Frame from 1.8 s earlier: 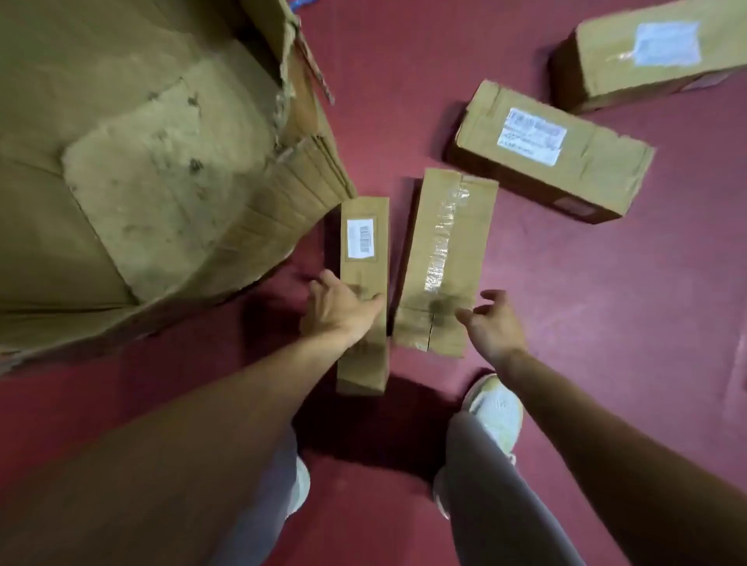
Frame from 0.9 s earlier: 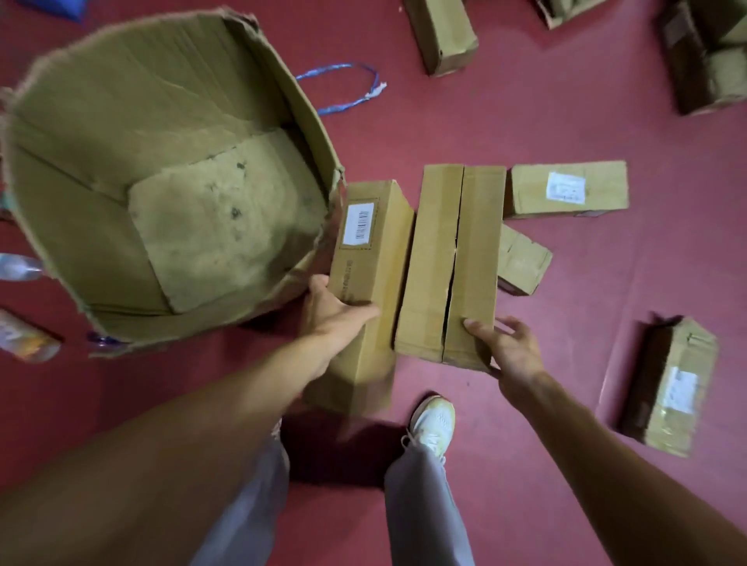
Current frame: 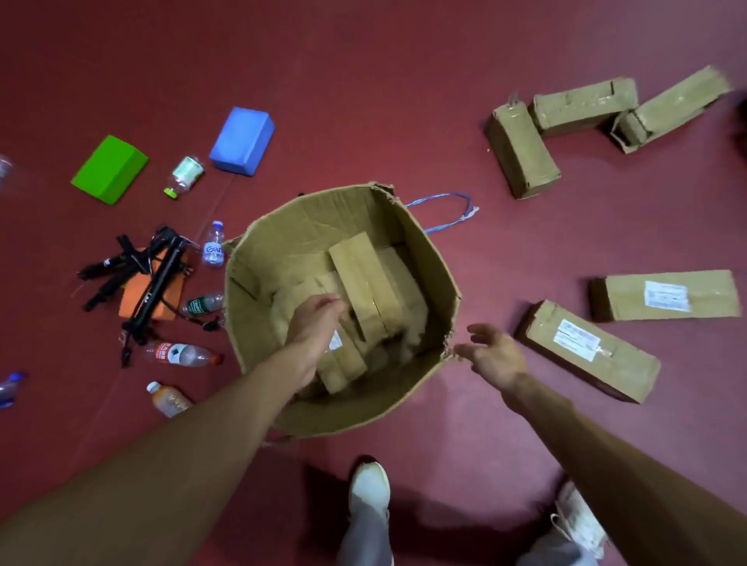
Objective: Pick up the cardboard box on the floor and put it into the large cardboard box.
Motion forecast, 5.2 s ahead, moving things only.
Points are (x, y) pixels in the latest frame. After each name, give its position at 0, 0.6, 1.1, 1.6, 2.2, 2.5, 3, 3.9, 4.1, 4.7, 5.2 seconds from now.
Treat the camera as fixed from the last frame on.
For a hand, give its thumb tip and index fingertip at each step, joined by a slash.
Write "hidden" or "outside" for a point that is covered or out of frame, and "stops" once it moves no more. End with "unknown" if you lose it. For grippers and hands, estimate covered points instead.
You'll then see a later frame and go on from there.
cardboard box with split shipping label: (589, 350) (589, 350) (589, 350) (594, 356) (549, 346) (530, 334) (521, 286) (514, 258) (465, 281) (305, 307) (300, 318)
taped cardboard box with shipping label: (665, 296) (665, 296) (665, 296) (665, 296) (665, 296) (665, 296) (647, 280) (612, 241) (574, 260) (387, 281) (355, 293)
left hand: (343, 303)/(344, 300) (714, 278)/(684, 271) (633, 267)/(611, 264) (590, 325)/(578, 309) (569, 319)/(559, 305) (558, 303)/(539, 296) (553, 274)/(530, 285) (564, 250)/(550, 242) (528, 284)/(516, 275) (306, 297)/(264, 308) (441, 274)/(416, 268)
right hand: (453, 346)/(464, 329) outside (702, 297)/(702, 297) (646, 357)/(661, 362) (643, 314)/(642, 314) (648, 303)/(640, 318) (632, 294)/(636, 294) (670, 219)/(684, 217) (641, 249)/(644, 232) (407, 270)/(430, 251) (535, 309)/(535, 297)

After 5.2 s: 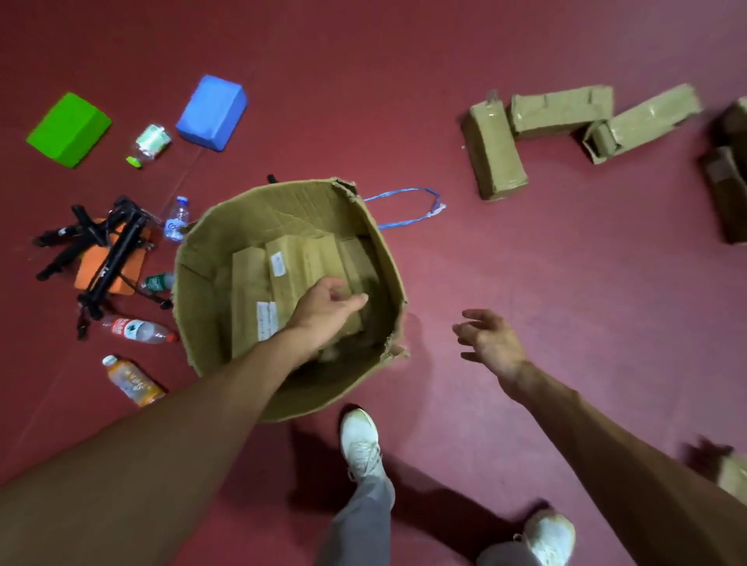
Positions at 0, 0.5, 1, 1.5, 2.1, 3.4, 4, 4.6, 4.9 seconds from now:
cardboard box with split label and loose end flap: (732, 476) (732, 476) (732, 476) (732, 476) (712, 518) (616, 156) (574, 119) (539, 158) (528, 162)
left hand: (366, 291)/(348, 280) outside outside outside (724, 483)/(709, 472) (702, 65)/(687, 84) (535, 74)/(530, 83) (501, 148)/(474, 160) (513, 145)/(487, 160)
right hand: (454, 328)/(459, 316) outside outside outside (744, 541)/outside (740, 113)/(704, 113) (601, 81)/(616, 73) (548, 141)/(563, 126) (539, 145)/(554, 129)

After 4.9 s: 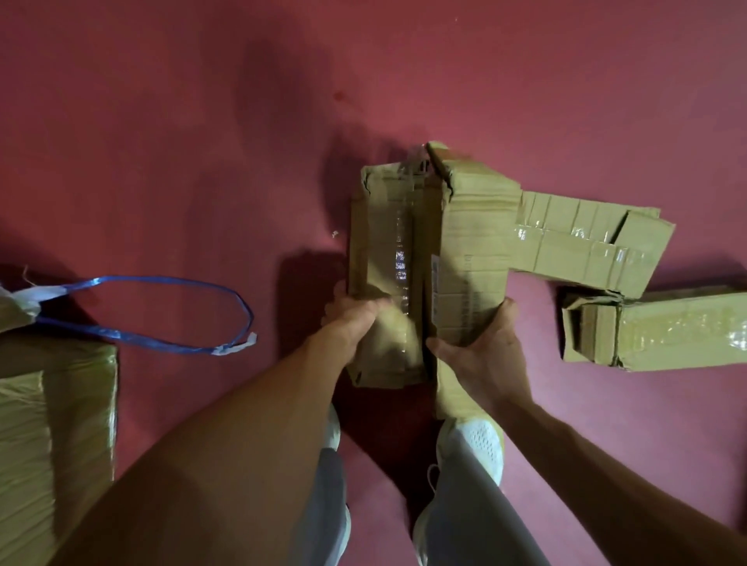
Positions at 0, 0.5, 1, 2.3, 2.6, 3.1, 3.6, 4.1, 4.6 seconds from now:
cardboard box with split label and loose end flap: (469, 280) (512, 282) (608, 281) outside outside stops
cardboard box with tape tuft on its end: (388, 274) (360, 258) hidden hidden hidden hidden hidden hidden hidden
left hand: (397, 293)/(356, 285) (358, 291)/(322, 283) unknown
right hand: (428, 340)/(480, 311) (487, 333)/(587, 280) unknown

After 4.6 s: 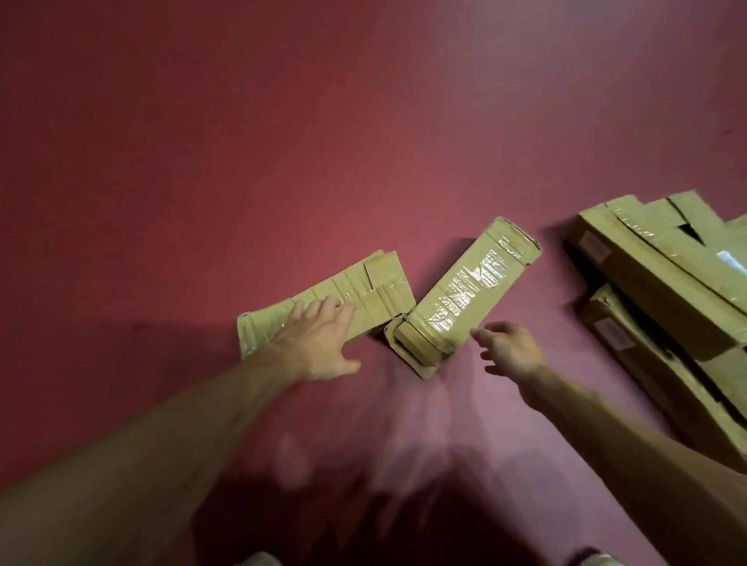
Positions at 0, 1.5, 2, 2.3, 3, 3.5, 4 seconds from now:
creased cardboard box with torn flap: (327, 306) (357, 389) (352, 311) (341, 320) hidden hidden hidden
crumpled cardboard box with shiny tape: (463, 295) (488, 322) (455, 306) (476, 308) hidden hidden hidden
left hand: (361, 363)/(355, 302) (366, 351)/(361, 350) (355, 264)/(322, 262) (355, 299)/(319, 283) unknown
right hand: (470, 329)/(474, 337) (487, 340)/(507, 329) (458, 304)/(491, 300) (482, 317)/(516, 305) unknown

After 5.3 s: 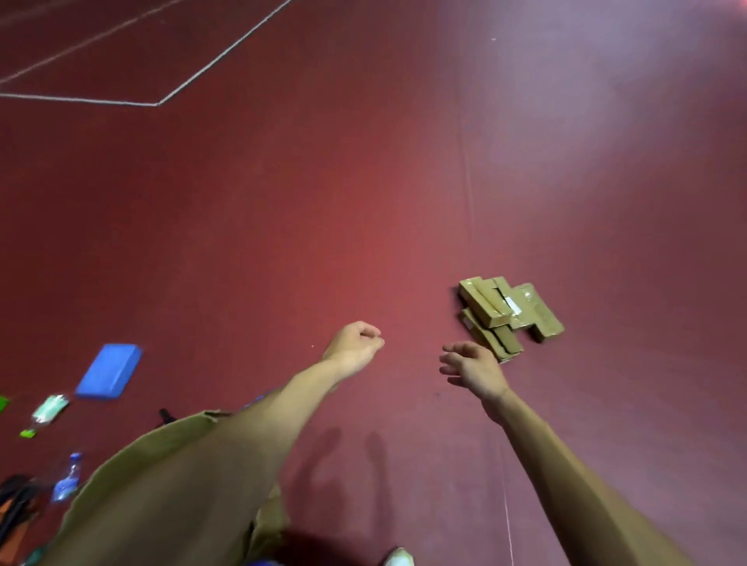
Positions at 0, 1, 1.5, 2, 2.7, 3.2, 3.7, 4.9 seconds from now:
long cardboard box with slit top and side label: (484, 301) (484, 301) (484, 301) (484, 301) (471, 312) (472, 309) (464, 293) (411, 278)
open cardboard box with printed flap: (493, 336) (493, 336) (493, 336) (493, 336) (493, 336) (493, 344) (492, 315) (469, 257)
left hand: (381, 344)/(382, 339) (495, 229)/(498, 229) (524, 247)/(516, 247) (493, 302)/(492, 304) (485, 319)/(481, 320) (482, 318)/(475, 316) (479, 302)/(470, 300) (448, 287)/(426, 292)
right hand: (443, 358)/(442, 353) (557, 240)/(556, 241) (560, 260)/(561, 261) (514, 300)/(518, 305) (500, 323)/(502, 326) (513, 346)/(511, 346) (499, 313)/(504, 315) (484, 277)/(486, 266)

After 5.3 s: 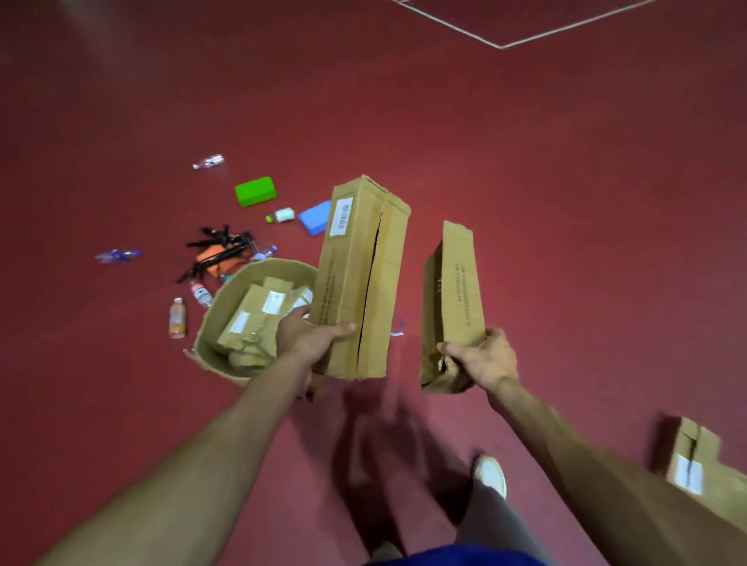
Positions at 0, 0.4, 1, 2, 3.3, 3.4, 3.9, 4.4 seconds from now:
long cardboard box with slit top and side label: (360, 278) (181, 254) (123, 190) hidden hidden hidden hidden hidden
open cardboard box with printed flap: (452, 308) (300, 256) (248, 246) (217, 269) hidden hidden hidden hidden
left hand: (357, 327)/(328, 311) (211, 296)/(184, 295) (166, 259)/(158, 258) (252, 246)/(258, 247) outside outside outside outside/(734, 442)
right hand: (438, 343)/(471, 334) (296, 292)/(334, 283) (241, 279)/(273, 278) (290, 291)/(302, 291) outside outside outside outside

